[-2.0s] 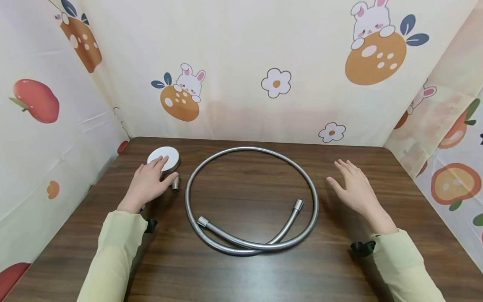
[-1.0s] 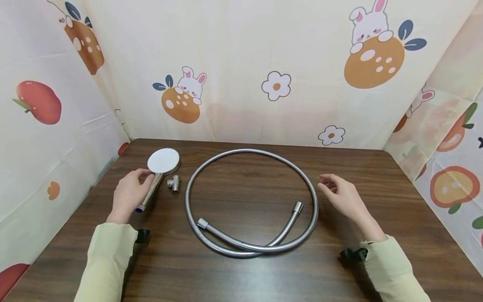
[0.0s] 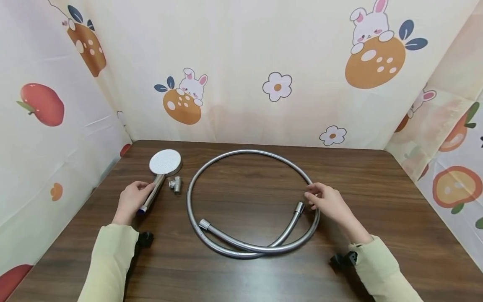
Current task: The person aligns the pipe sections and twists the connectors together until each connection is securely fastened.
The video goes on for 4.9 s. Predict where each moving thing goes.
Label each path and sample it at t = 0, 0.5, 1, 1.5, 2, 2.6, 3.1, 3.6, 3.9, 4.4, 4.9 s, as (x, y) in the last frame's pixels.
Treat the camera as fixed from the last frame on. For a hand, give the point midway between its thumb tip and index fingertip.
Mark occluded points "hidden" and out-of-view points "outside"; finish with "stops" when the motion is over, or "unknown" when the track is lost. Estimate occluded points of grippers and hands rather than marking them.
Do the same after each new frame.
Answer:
chrome shower head with white face: (162, 173) (162, 172) (162, 172) (163, 172) (157, 168) (164, 159) (174, 152) (185, 147) (191, 144) (205, 140) (210, 141)
left hand: (148, 186) (152, 188) (154, 183) (155, 182) (153, 179) (162, 174) (173, 168) (183, 163) (192, 161) (207, 157) (215, 158)
right hand: (307, 192) (303, 198) (297, 203) (296, 205) (292, 205) (286, 198) (286, 193) (282, 190) (280, 190) (279, 188) (278, 186)

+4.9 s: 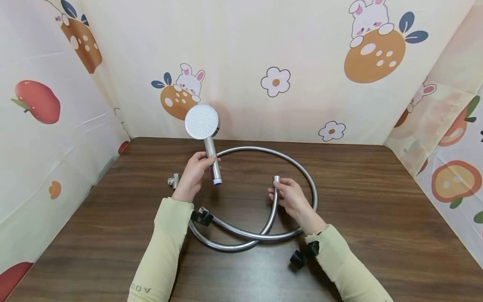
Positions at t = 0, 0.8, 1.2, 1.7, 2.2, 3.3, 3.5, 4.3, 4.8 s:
chrome shower head with white face: (208, 138) (220, 137) (229, 137) (242, 137) (246, 137) (251, 134) stops
left hand: (213, 155) (226, 154) (236, 155) (246, 155) (250, 155) (257, 151) stops

